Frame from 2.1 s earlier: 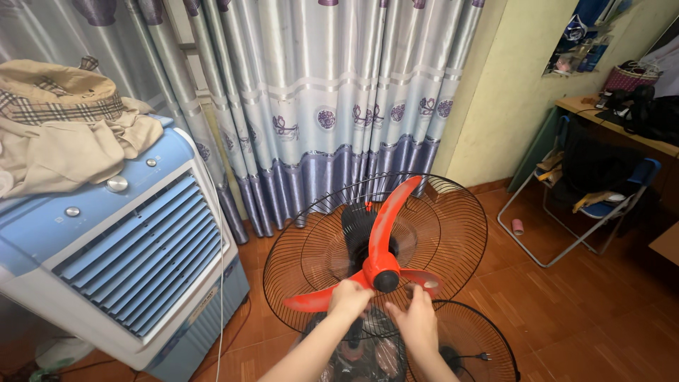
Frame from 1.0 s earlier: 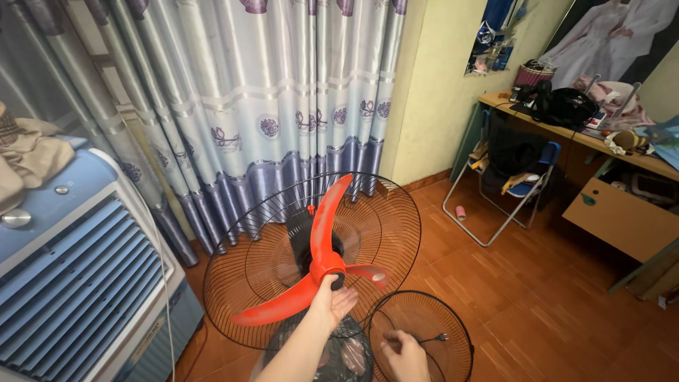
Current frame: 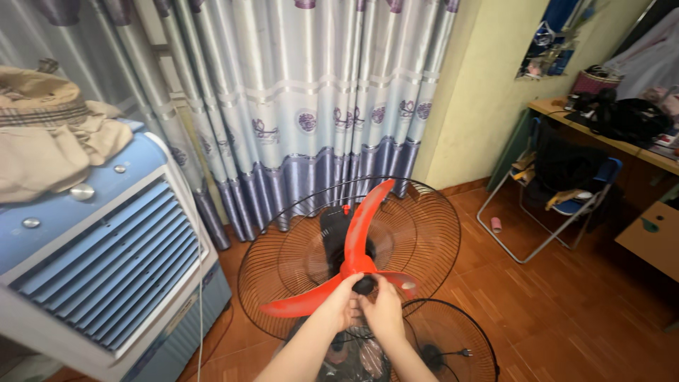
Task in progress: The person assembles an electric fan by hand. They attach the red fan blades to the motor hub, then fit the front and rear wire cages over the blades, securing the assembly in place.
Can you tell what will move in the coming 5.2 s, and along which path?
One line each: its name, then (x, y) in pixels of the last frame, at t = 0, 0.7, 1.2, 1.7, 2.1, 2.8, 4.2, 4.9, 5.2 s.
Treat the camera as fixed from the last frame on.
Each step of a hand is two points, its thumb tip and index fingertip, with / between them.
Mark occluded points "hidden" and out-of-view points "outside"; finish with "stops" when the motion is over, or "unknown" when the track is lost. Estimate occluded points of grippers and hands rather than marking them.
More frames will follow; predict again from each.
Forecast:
left hand: (357, 275)/(367, 297) (346, 282)/(349, 270) (346, 279)/(351, 268) (356, 280)/(359, 271) (355, 282)/(360, 273) (352, 271)/(358, 265) (427, 341)/(430, 338) (460, 344)/(449, 335) (487, 300)/(463, 297)
right hand: (362, 296)/(375, 275) (362, 286)/(375, 283) (370, 283)/(366, 289) (383, 281)/(372, 280) (384, 286)/(370, 282) (395, 278)/(387, 295) (509, 326)/(497, 323) (506, 316)/(491, 314) (527, 318)/(510, 317)

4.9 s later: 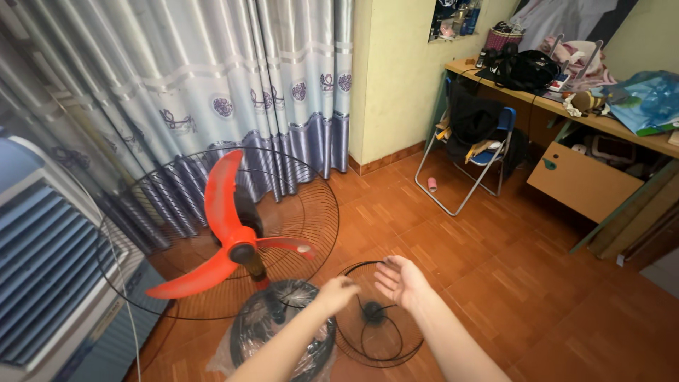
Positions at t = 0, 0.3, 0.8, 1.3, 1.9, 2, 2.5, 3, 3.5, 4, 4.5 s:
left hand: (359, 289)/(354, 284) (376, 247)/(364, 249) (401, 265)/(387, 268) (406, 302)/(391, 298) (390, 316)/(380, 310) (390, 314)/(379, 305) (389, 315)/(378, 302) (388, 311)/(377, 296) (388, 306)/(374, 288) (389, 311)/(375, 292) (396, 314)/(384, 293)
right hand: (393, 257)/(384, 259) (412, 256)/(402, 258) (437, 281)/(428, 284) (439, 312)/(431, 316) (416, 328)/(411, 332) (412, 326)/(406, 332) (416, 336)/(418, 342) (408, 349)/(419, 339) (415, 354)/(415, 353) (417, 344)/(427, 336) (418, 331)/(419, 331)

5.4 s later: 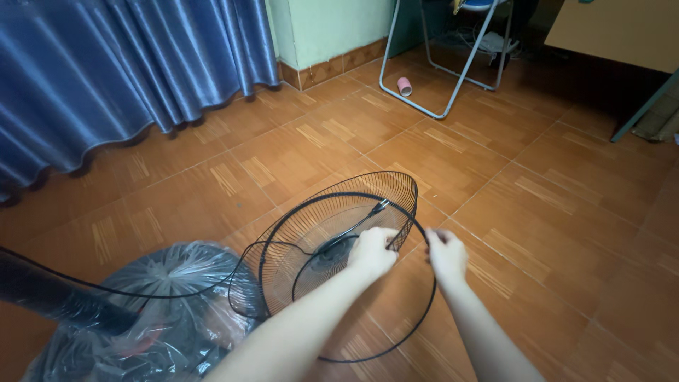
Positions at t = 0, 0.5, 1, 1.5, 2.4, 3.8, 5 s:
front wire fan cage: (329, 246) (328, 221) (321, 214) (307, 212) hidden hidden hidden
black plastic rim ring: (348, 276) (352, 276) (350, 277) (353, 238) (442, 275) outside hidden
left hand: (395, 254)/(401, 239) (395, 232)/(402, 220) (391, 222)/(399, 205) (379, 210)/(385, 202) (418, 148)/(419, 154) unknown
right hand: (429, 233)/(431, 237) (411, 332)/(405, 323) (408, 338)/(407, 338) (423, 269)/(419, 265) (473, 149)/(458, 108) unknown

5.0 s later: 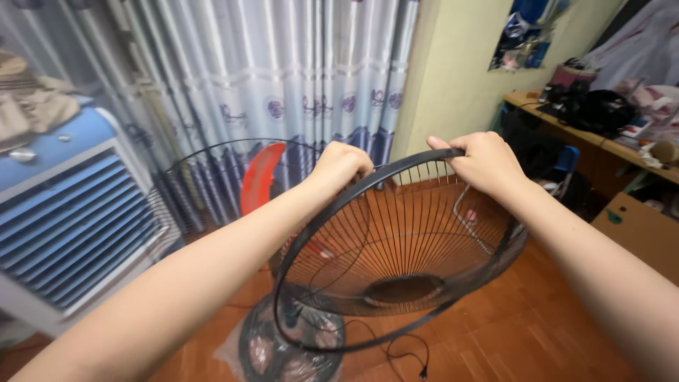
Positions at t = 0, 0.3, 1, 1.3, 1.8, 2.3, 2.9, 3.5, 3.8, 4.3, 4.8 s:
front wire fan cage: (401, 246) (374, 241) (344, 249) (341, 240) (337, 233) (334, 233) (328, 221) (324, 209) (322, 206) stops
black plastic rim ring: (398, 249) (370, 239) (354, 265) (347, 261) (341, 252) (335, 249) (332, 237) (326, 226) (326, 221) (324, 215) (326, 212)
left hand: (364, 169)/(371, 176) (340, 163)/(345, 170) (306, 187)/(314, 190) (304, 186)/(308, 183) (299, 186)/(295, 184) (301, 185)/(301, 145) (298, 170)/(300, 165) (296, 158)/(299, 122) (293, 144)/(297, 138) (295, 135)/(303, 128) (297, 136)/(307, 126)
right hand: (432, 144)/(447, 162) (408, 138)/(426, 158) (378, 174)/(402, 185) (373, 173)/(398, 187) (370, 176)/(390, 192) (365, 172)/(386, 187) (368, 167)/(376, 170) (372, 158)/(374, 156) (375, 152)/(373, 147) (376, 146)/(375, 141) (376, 147)/(377, 142)

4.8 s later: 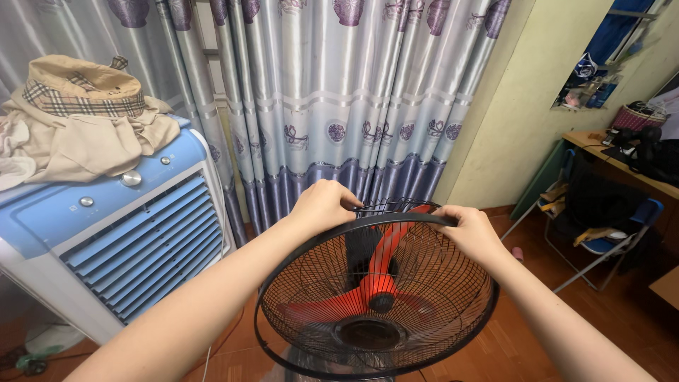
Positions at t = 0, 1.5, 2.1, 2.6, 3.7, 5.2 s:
black plastic rim ring: (377, 297) (404, 299) (416, 311) (402, 301) (413, 300) (383, 291)
left hand: (350, 216)/(359, 203) (359, 208)/(359, 202) stops
right hand: (434, 227)/(432, 218) (452, 226)/(459, 230) (467, 240)/(469, 237) (471, 227)/(469, 214) (471, 226)/(470, 213) (422, 211)/(414, 191)

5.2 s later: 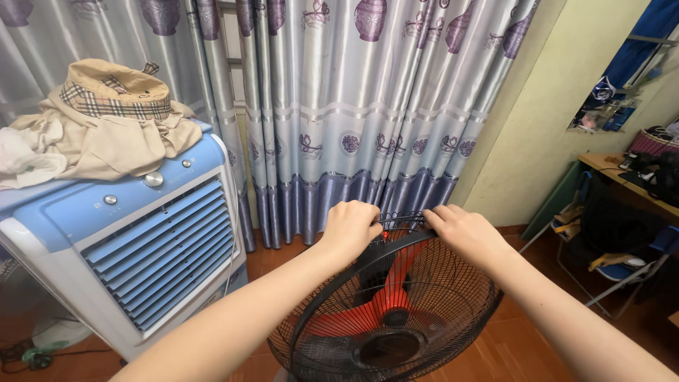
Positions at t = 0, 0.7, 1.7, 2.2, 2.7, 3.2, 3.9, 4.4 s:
left hand: (376, 225)/(370, 223) (378, 225)/(371, 223) (382, 224)/(375, 216) (379, 228)/(377, 214) (402, 245)/(394, 232) (393, 220)/(389, 210) (389, 226)/(384, 216) (385, 247)/(381, 233)
right hand: (437, 232)/(429, 210) (439, 237)/(433, 223) (438, 230)/(429, 214) (442, 231)/(432, 216) (431, 227)/(432, 214) (435, 227)/(427, 216) (428, 236)/(426, 230) (432, 255)/(433, 243)

